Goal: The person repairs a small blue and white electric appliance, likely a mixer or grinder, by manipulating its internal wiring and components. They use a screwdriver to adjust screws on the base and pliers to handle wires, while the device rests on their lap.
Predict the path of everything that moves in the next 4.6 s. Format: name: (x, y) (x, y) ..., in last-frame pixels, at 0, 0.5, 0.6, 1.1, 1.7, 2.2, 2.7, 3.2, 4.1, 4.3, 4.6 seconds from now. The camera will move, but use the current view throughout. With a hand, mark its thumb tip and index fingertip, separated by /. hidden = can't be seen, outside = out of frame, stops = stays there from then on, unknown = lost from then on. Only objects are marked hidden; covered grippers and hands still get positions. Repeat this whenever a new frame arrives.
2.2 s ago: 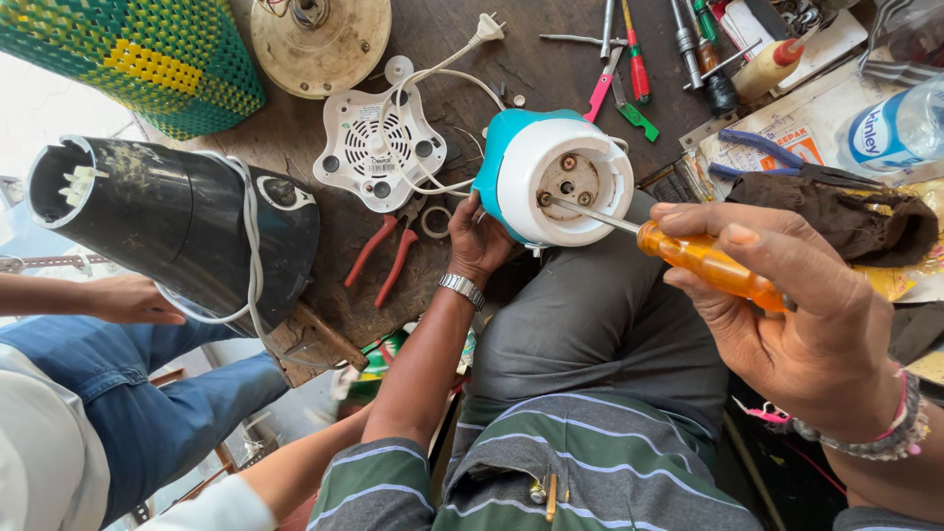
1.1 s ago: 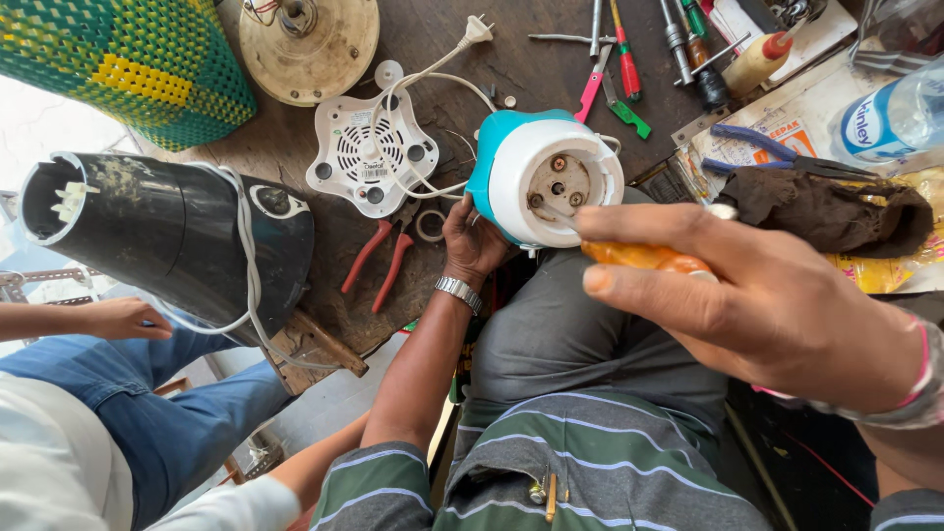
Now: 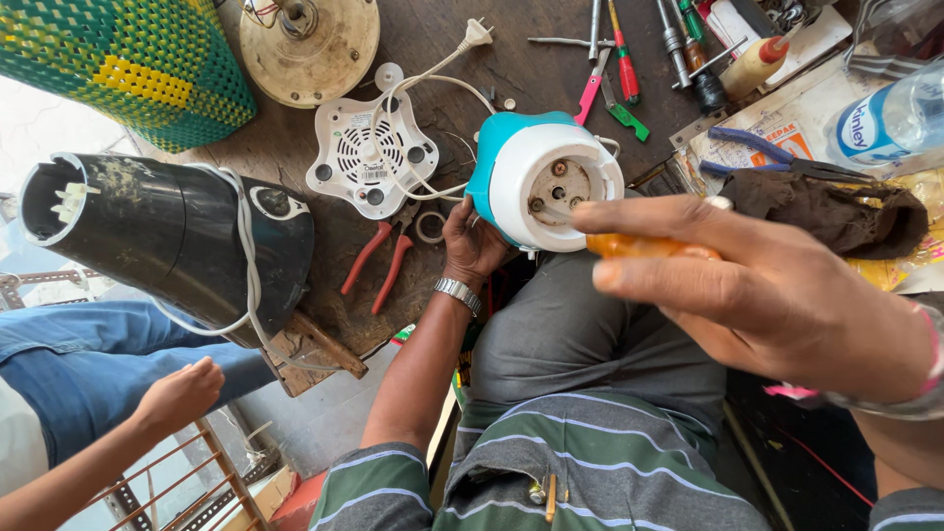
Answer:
orange-handled screwdriver: (619, 243) (628, 262) (622, 271) (625, 269) (618, 257) (620, 250) (723, 211) (701, 192) (660, 202) (636, 196) (625, 198)
right hand: (640, 307)/(614, 272) (610, 314)/(593, 283) (612, 325)/(586, 297) (650, 333)/(617, 305) (608, 320)/(598, 290) (628, 311)/(612, 275) (715, 244)/(790, 171) (691, 225)/(742, 155) (634, 263)/(639, 223) (639, 246)/(636, 201) (650, 252)/(649, 210)

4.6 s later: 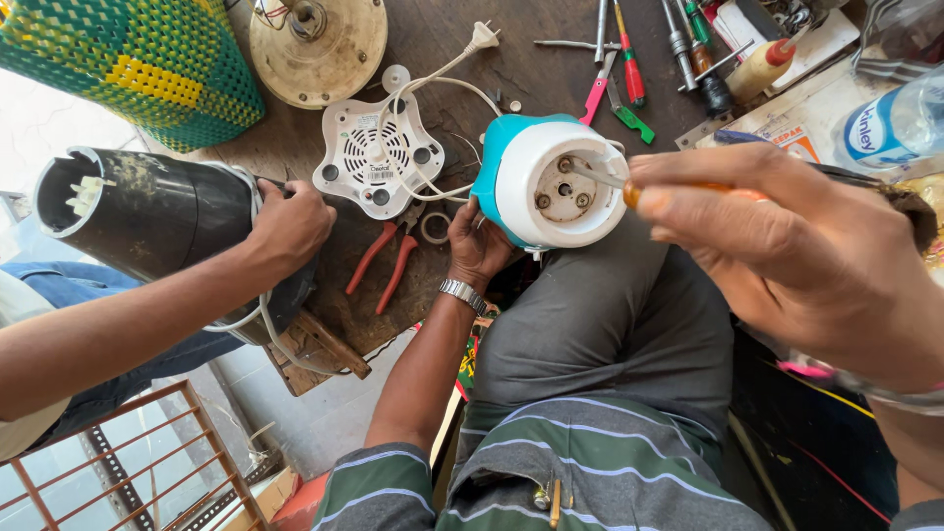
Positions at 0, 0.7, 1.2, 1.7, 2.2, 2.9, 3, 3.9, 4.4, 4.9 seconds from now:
orange-handled screwdriver: (637, 192) (650, 190) (658, 173) (655, 157) (644, 172) (660, 195) (639, 175) (662, 168) (648, 177) (667, 179)
right hand: (661, 246)/(662, 202) (639, 227)/(645, 163) (649, 218)/(672, 135) (639, 221)/(643, 175) (645, 219)/(648, 157) (629, 213)/(655, 149) (636, 212)/(652, 151) (659, 205)/(649, 161) (643, 210)/(650, 139) (622, 232)/(611, 184)

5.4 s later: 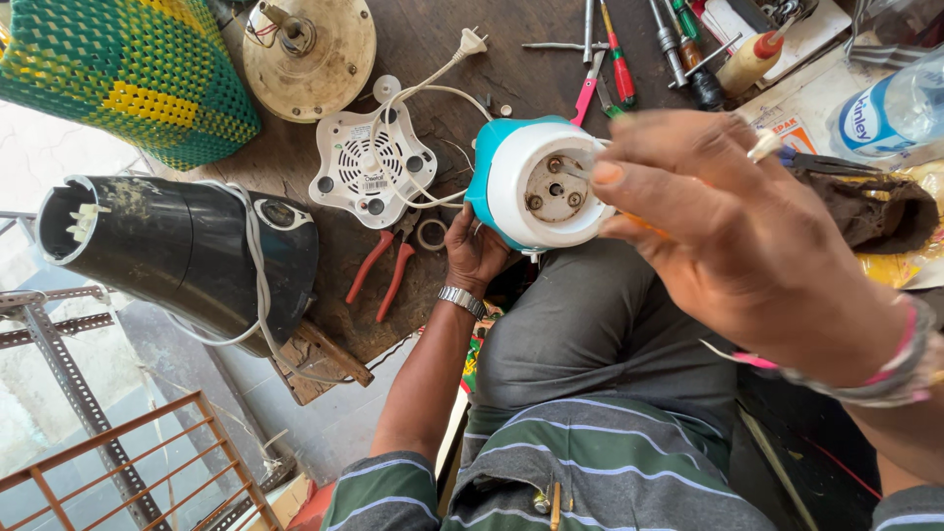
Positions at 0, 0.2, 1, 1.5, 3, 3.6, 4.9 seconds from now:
orange-handled screwdriver: (628, 215) (660, 192) (681, 250) (635, 301) (611, 242) (614, 251) (617, 237)
right hand: (623, 230)/(608, 174) (644, 209)/(663, 144) (674, 283)/(714, 225) (652, 309)/(619, 290) (639, 290)/(604, 269) (609, 311)/(574, 269) (619, 288)/(569, 252)

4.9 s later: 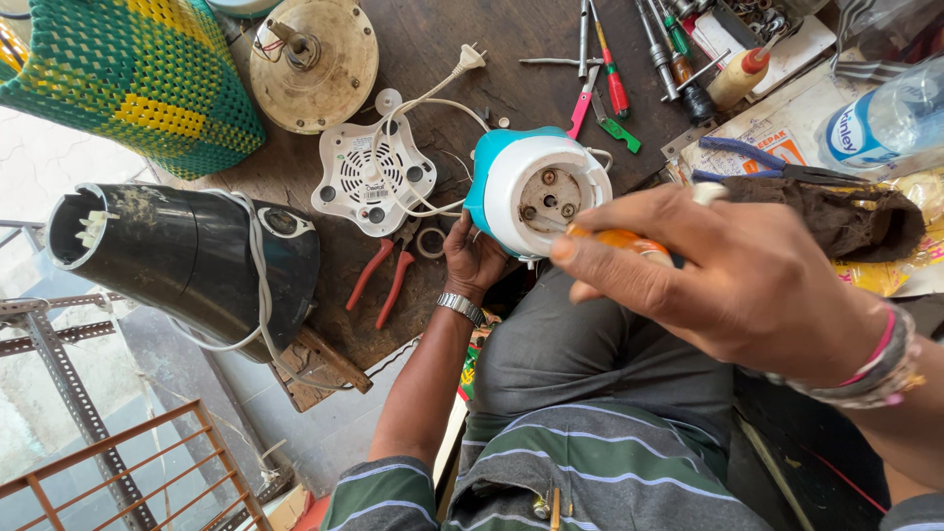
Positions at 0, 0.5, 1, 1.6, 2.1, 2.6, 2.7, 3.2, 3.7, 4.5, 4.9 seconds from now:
orange-handled screwdriver: (605, 239) (597, 237) (592, 240) (591, 233) (590, 238) (595, 239) (595, 246) (592, 249) (595, 269) (690, 245) (680, 243)
right hand: (609, 288)/(558, 253) (601, 295)/(566, 251) (622, 297)/(561, 267) (594, 285)/(556, 249) (630, 288)/(567, 267) (623, 284)/(570, 266) (597, 291)/(554, 260) (592, 294)/(550, 271) (624, 304)/(558, 288) (685, 269)/(738, 202) (672, 266)/(709, 212)

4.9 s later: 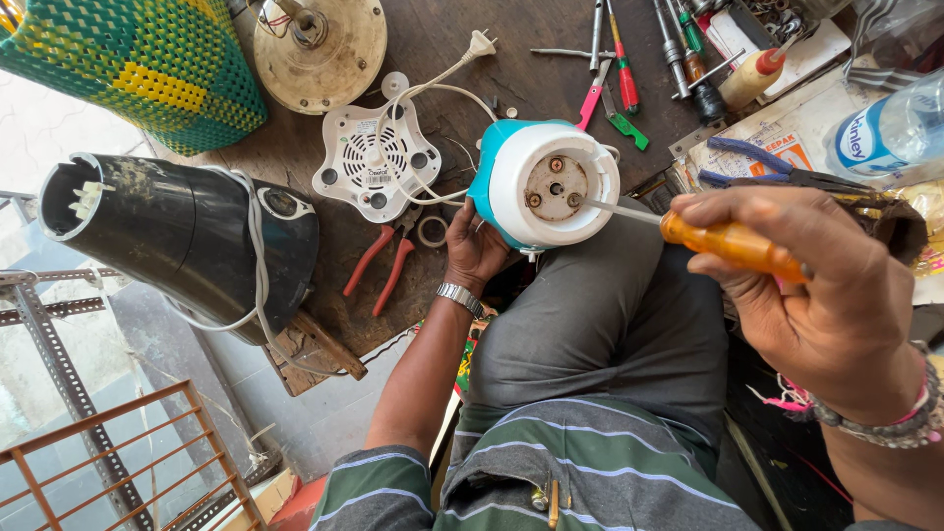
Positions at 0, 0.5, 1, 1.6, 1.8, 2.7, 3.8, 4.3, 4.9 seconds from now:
orange-handled screwdriver: (702, 236) (686, 247) (661, 243) (651, 228) (676, 272) (651, 217) (653, 218) (657, 230) (655, 231)
right hand: (690, 260)/(738, 203) (695, 273)/(699, 228) (677, 286)/(686, 236) (668, 271)/(669, 229) (689, 312)/(653, 290) (658, 260)/(658, 207) (658, 264)/(661, 215) (649, 272)/(652, 215) (674, 271)/(661, 242)

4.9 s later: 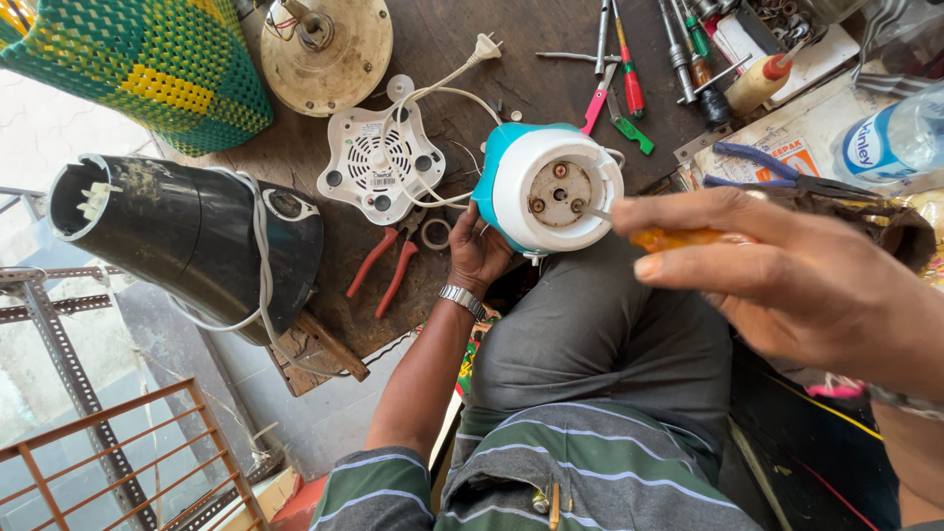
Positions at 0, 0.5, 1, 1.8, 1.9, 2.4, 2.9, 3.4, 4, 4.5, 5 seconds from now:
orange-handled screwdriver: (658, 237) (687, 225) (668, 230) (626, 248) (633, 244) (657, 262) (726, 229) (669, 178) (647, 177) (630, 125) (742, 85)
right hand: (676, 277)/(663, 249) (704, 259)/(659, 242) (711, 265)/(648, 257) (652, 270)/(639, 253) (647, 283)/(617, 263) (665, 264)/(681, 245) (717, 243)/(797, 198) (662, 187)/(719, 135) (648, 194)/(623, 153) (634, 149)/(628, 77) (742, 118)/(774, 37)

